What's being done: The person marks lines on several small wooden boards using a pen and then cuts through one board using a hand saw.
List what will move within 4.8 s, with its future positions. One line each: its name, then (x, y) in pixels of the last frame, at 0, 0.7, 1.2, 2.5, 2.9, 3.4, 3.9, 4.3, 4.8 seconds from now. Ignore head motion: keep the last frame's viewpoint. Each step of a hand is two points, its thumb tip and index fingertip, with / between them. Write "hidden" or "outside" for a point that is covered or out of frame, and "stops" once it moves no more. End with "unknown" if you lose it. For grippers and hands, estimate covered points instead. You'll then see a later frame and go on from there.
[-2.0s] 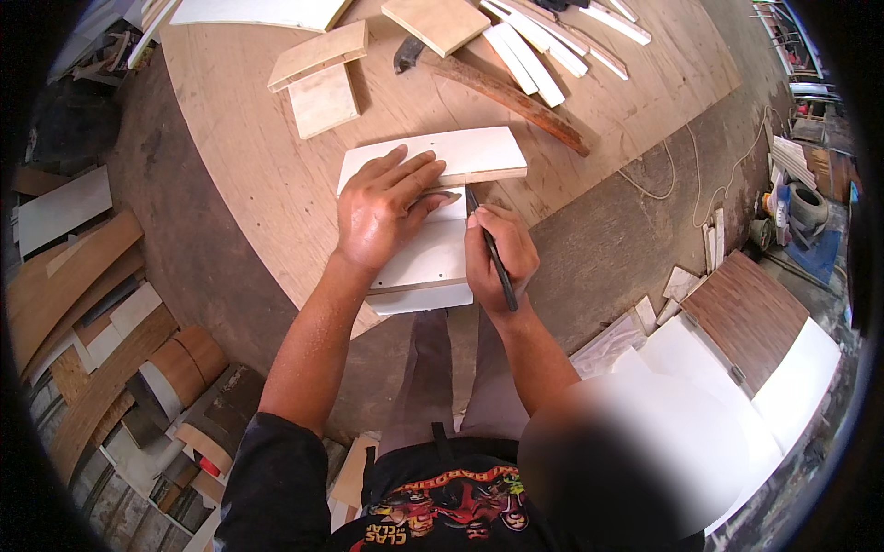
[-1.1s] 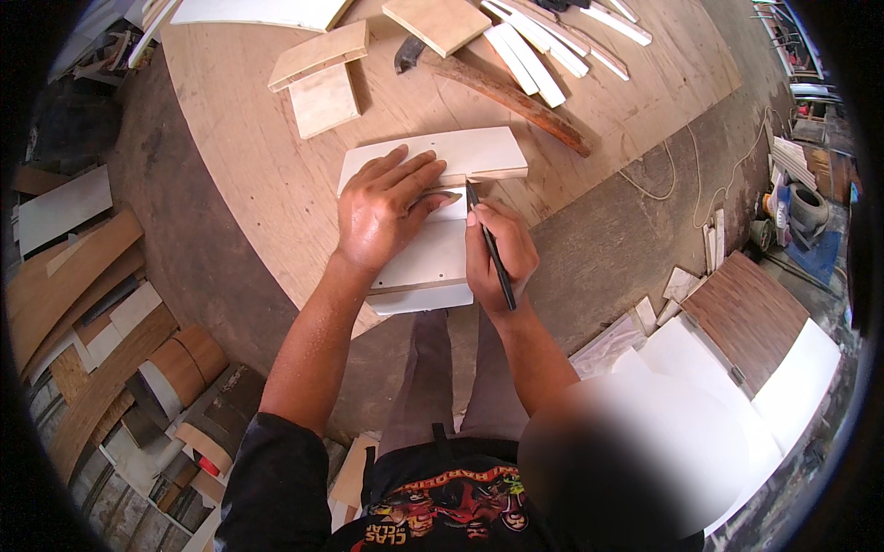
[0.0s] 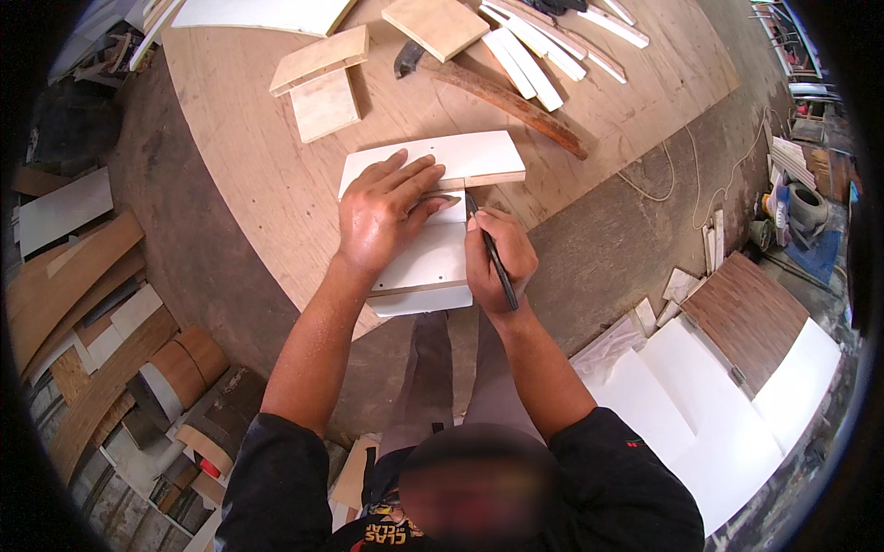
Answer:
white-faced rectangular wooden board: (434, 161) (430, 161) (422, 148) (217, 530) outside outside outside outside outside
black pen: (493, 254) (520, 201) (516, 163) hidden hidden hidden hidden hidden hidden
white wooden assembly of joined boards: (423, 259) (423, 259) (410, 247) (155, 460) stops
left hand: (442, 203)/(436, 171) (439, 203)/(436, 168) (389, 253)/(346, 246) outside/(194, 495) outside outside outside outside outside
right hand: (476, 223)/(482, 216) (504, 190)/(504, 161) (494, 158)/(494, 137) unknown

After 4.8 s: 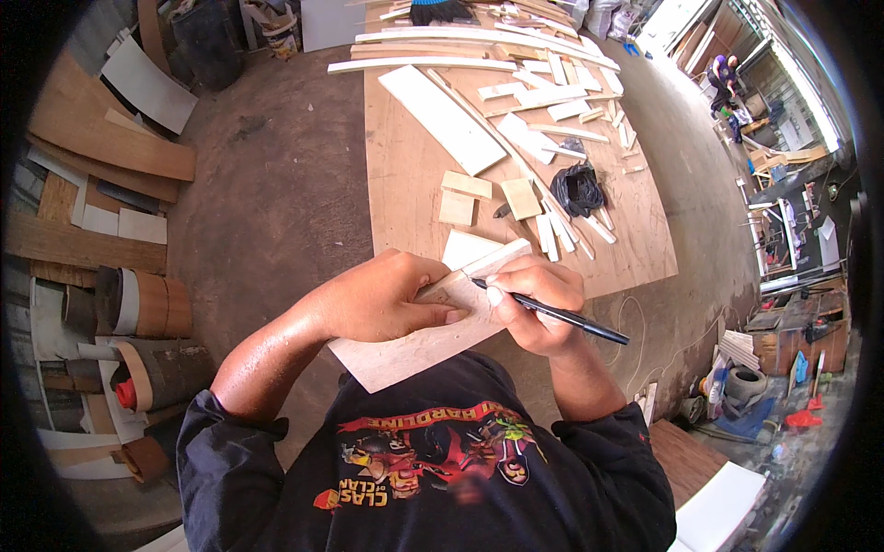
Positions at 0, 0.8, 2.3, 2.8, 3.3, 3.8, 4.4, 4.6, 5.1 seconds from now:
white-faced rectangular wooden board: (438, 316) (443, 308) (447, 296) (475, 230) (424, 204) (405, 191) stops
black pen: (550, 312) (552, 299) (557, 289) (577, 263) (510, 288) (513, 243) (504, 235) stops
left hand: (453, 318)/(450, 299) (462, 308)/(456, 293) (462, 297)/(456, 283) (459, 235)/(460, 208) (370, 188)/(434, 170) (348, 178)/(426, 161) (356, 175)/(429, 161) stops
right hand: (498, 288)/(501, 285) (503, 280)/(506, 277) (505, 276)/(508, 269) (567, 216)/(554, 207) (491, 263)/(483, 243) (458, 243)/(455, 237) (451, 238)/(450, 240) stops

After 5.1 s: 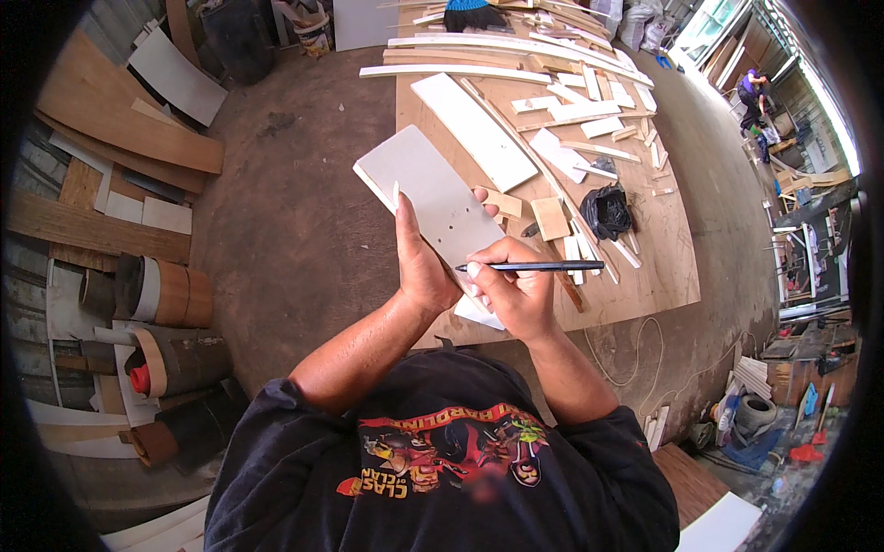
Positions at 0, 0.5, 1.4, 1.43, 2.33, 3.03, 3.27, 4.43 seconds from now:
white-faced rectangular wooden board: (435, 210) (435, 210) (438, 211) (438, 211) (437, 212) (437, 215) (438, 217) (469, 234)
black pen: (530, 266) (530, 266) (531, 267) (531, 267) (529, 266) (529, 267) (528, 267) (574, 258)
left hand: (386, 198)/(463, 186) (386, 197)/(459, 185) (393, 198)/(462, 186) (392, 198)/(462, 187) (387, 199)/(464, 190) (389, 201)/(461, 190) (390, 202)/(462, 192) (409, 216)/(420, 187)
right hand: (475, 265)/(477, 266) (474, 265)/(476, 265) (476, 266)/(478, 266) (476, 265)/(478, 265) (476, 266)/(476, 266) (474, 267)/(476, 269) (475, 268)/(476, 268) (543, 238)/(531, 233)

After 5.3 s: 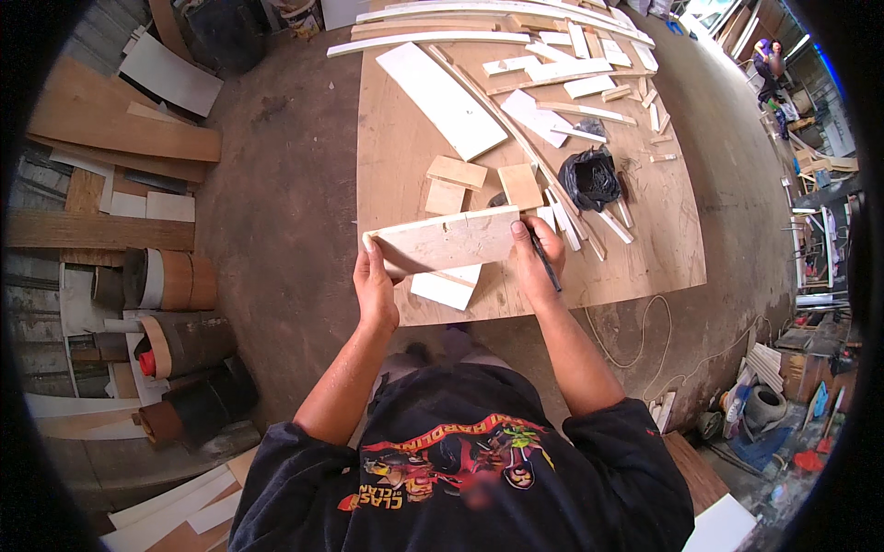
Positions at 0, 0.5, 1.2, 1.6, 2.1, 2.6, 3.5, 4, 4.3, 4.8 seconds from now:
white-faced rectangular wooden board: (445, 241) (451, 313) (477, 343) (523, 298) (549, 253) (578, 279) (541, 268) stops
black pen: (541, 254) (548, 351) (582, 400) (652, 333) (709, 315) (735, 291) (677, 265) stops
left hand: (367, 241)/(382, 239) (405, 328)/(406, 312) (427, 358)/(444, 349) (440, 314)/(466, 305) (538, 260)/(536, 240) (569, 305)/(561, 257) (511, 271)/(511, 262) (513, 267)/(501, 257) (510, 266)/(508, 260) (515, 264)/(498, 260)
right hand: (513, 222)/(514, 223) (520, 279)/(525, 290) (543, 323)/(537, 325) (587, 279)/(578, 278) (602, 282)/(602, 276) (595, 236)/(590, 218) (553, 237)/(546, 234) stops

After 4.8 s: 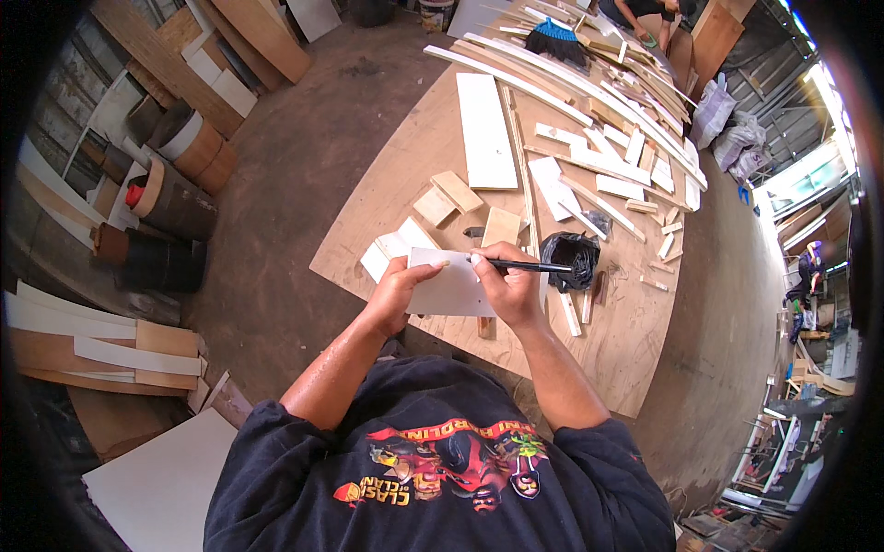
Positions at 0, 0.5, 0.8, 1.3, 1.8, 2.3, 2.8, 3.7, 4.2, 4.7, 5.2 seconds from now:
white-faced rectangular wooden board: (463, 284) (462, 286) (427, 270) (396, 252) (424, 238) (460, 234) (447, 250) (440, 250) stops
black pen: (519, 265) (519, 258) (479, 249) (459, 259) (449, 241) stops
left hand: (438, 262)/(433, 259) (434, 264)/(430, 262) (399, 273)/(402, 268) (361, 260)/(374, 259) (397, 258)/(407, 253) (404, 229)/(403, 231) (408, 209)/(414, 229) (401, 215)/(403, 225) stops
right hand: (477, 257)/(476, 257) (482, 262)/(482, 270) (458, 283)/(475, 299) (459, 296)/(463, 297) (434, 260)/(427, 264) (486, 244)/(486, 242) (469, 244)/(470, 257) (463, 243)/(465, 255) stops

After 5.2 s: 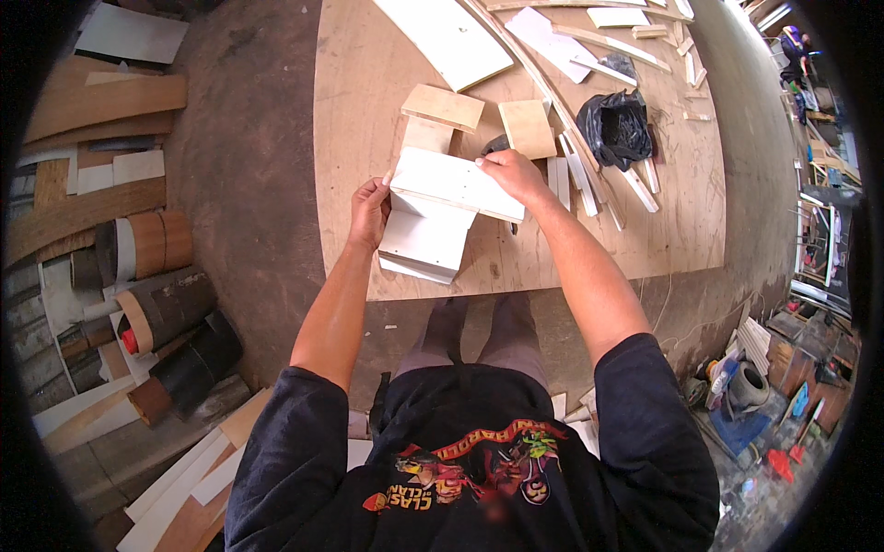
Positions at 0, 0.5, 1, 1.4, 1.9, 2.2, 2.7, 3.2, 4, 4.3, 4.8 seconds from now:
white-faced rectangular wooden board: (457, 185) (458, 184) (456, 183) (455, 188) (454, 197) (448, 206) (495, 214) (690, 293) (617, 349) (594, 389) (546, 416)
black pen: (514, 228) (514, 228) (514, 228) (514, 228) (514, 228) (520, 195) (701, 273) hidden hidden hidden hidden
white wooden assembly of joined boards: (425, 237) (426, 236) (424, 237) (420, 236) (427, 259) stops
left hand: (383, 178)/(393, 182) (384, 178)/(390, 186) (384, 177)/(391, 185) (383, 174)/(391, 179) (459, 220)/(459, 195) (447, 210)/(442, 193) (498, 216)/(495, 194) (691, 292)/(706, 270) (659, 397)/(608, 298) (643, 443)/(582, 329) (602, 469)/(558, 355)
right hand: (478, 163)/(484, 173) (477, 163)/(483, 172) (476, 163)/(481, 171) (475, 166)/(482, 177) (482, 172)/(476, 183) (498, 211)/(508, 207) (585, 209)/(593, 206) (751, 251)/(761, 246) (759, 392)/(756, 381) (719, 442)/(721, 435) (684, 487)/(683, 474)

